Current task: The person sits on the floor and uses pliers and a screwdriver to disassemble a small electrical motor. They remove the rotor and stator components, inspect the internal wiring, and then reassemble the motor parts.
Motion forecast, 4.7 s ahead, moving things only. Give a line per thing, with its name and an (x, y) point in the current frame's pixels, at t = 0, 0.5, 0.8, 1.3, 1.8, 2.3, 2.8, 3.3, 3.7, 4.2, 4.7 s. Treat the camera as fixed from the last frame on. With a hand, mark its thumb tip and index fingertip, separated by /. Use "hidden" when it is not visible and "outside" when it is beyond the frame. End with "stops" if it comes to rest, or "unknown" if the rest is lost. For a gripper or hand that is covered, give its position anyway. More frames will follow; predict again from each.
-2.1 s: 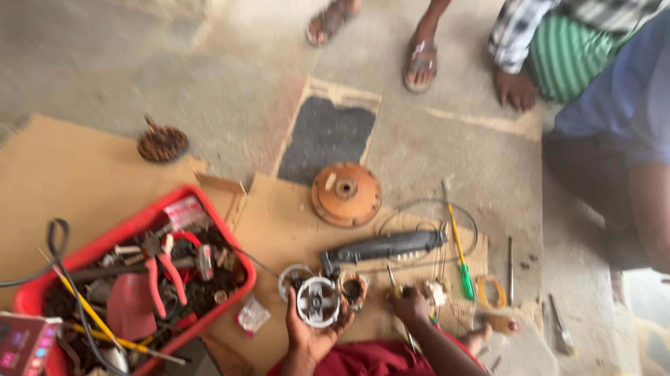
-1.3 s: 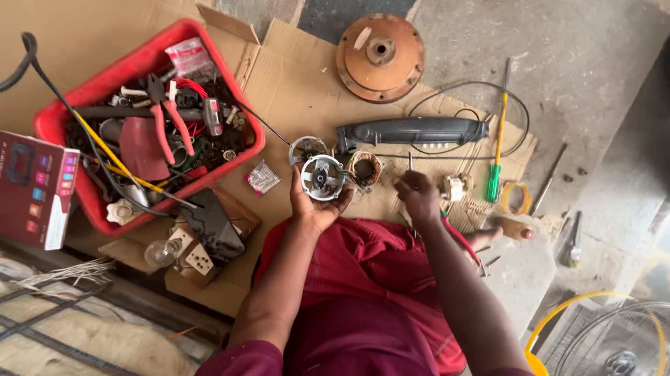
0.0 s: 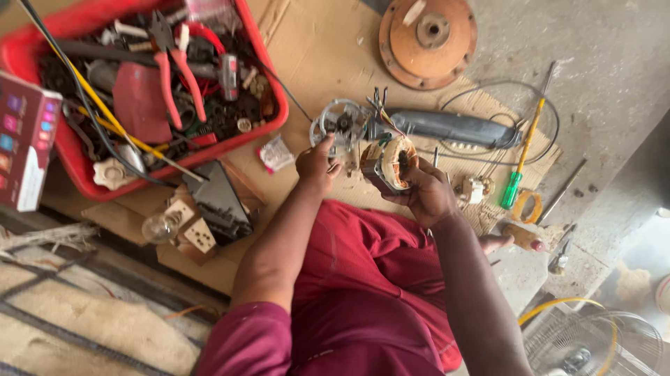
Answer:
copper-wound motor stator: (389, 163) (504, 145) outside (651, 244) (592, 286) outside outside (585, 311) outside outside outside
white-silver motor end cover: (343, 119) (393, 47) (539, 31) (549, 93) (556, 158) (505, 205) (497, 195) (530, 202) (561, 207) (541, 187) hidden
grey metal motor end cover: (323, 134) (360, 79) (532, 54) (579, 126) (511, 165) (419, 188) (443, 175) (474, 236) (512, 285) (475, 253) (486, 262)
dark grey fan stand with buttons: (448, 128) (437, 81) (529, 112) (480, 159) (452, 160) (431, 168) (435, 157) (418, 199) hidden hidden hidden
left hand: (328, 137)/(327, 146) (360, 89)/(347, 92) (508, 81)/(503, 46) (529, 131)/(521, 104) (494, 161)/(478, 103) (383, 174)/(369, 182) (422, 169)/(392, 167) (477, 241)/(532, 177) outside/(644, 289) (497, 337)/(607, 264) (518, 352)/(630, 283)
right hand: (404, 172)/(393, 158) (506, 162)/(494, 120) outside/(647, 162) (576, 214)/(550, 176) (526, 241)/(511, 210) (587, 344)/(545, 331) (546, 320)/(528, 267) (482, 263)/(510, 221) (508, 266)/(513, 215) (558, 315)/(573, 252) (502, 361)/(571, 201)

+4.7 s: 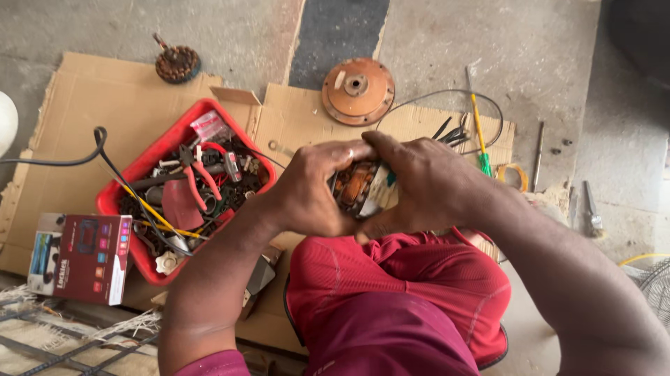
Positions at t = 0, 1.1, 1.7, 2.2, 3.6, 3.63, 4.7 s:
copper-wound motor stator: (366, 189) (482, 90) (388, 159) (384, 192) (399, 213) (398, 213) (404, 213)
white-silver motor end cover: hidden (391, 127) (384, 157) (381, 174) stops
grey metal motor end cover: (335, 186) (326, 148) (337, 190) (343, 184) stops
dark grey fan stand with buttons: hidden (397, 100) (407, 126) stops
left hand: (372, 228)/(374, 153) (302, 133)/(318, 130) (319, 189)/(329, 185) (349, 165)/(390, 167) (377, 189)/(390, 191) (376, 188)/(389, 191) (383, 199)/(393, 189)
right hand: (366, 237)/(370, 138) (502, 111)/(484, 73) (387, 184)/(394, 149) (394, 220)/(398, 163) (434, 193)/(415, 185) (433, 195)/(413, 188) (403, 195)/(387, 194)

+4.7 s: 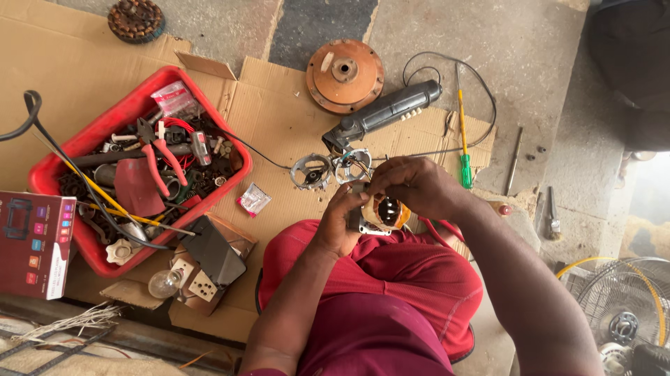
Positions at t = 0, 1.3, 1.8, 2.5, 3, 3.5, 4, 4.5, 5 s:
copper-wound motor stator: (383, 212) (372, 194) (372, 184) (376, 184) (379, 183) (378, 185) (386, 195) stops
left hand: (361, 195)/(372, 184) (350, 183)/(364, 172) (352, 175)/(366, 166) (353, 170)/(373, 164) (364, 170)/(374, 168) (380, 180)/(385, 174) (384, 189)/(386, 178) (376, 186)/(386, 176) (370, 193)/(381, 184)
right hand: (384, 194)/(368, 191) (398, 212)/(397, 203) (397, 224)/(393, 206) (398, 220)/(402, 213) (391, 224)/(385, 214) (393, 214)/(387, 209) (384, 210)/(388, 199) (390, 203)/(389, 175) (384, 218)/(387, 165)

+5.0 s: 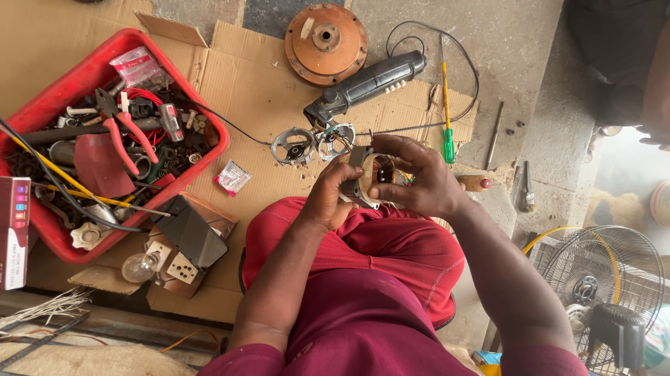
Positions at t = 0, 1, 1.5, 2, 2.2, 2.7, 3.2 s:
copper-wound motor stator: (374, 175) (367, 159) (373, 161) (373, 159) (371, 159) (371, 151) (366, 163)
left hand: (355, 169)/(365, 159) (346, 160)/(364, 155) (356, 167)/(348, 141) (355, 163)/(362, 145) (355, 160)/(361, 143) (356, 158)/(352, 143) (358, 182)/(346, 140)
right hand: (371, 196)/(374, 139) (349, 184)/(392, 148) (366, 183)/(404, 135) (370, 172)/(396, 138) (371, 165)/(397, 131) (375, 151)/(390, 129) (380, 162)/(374, 133)

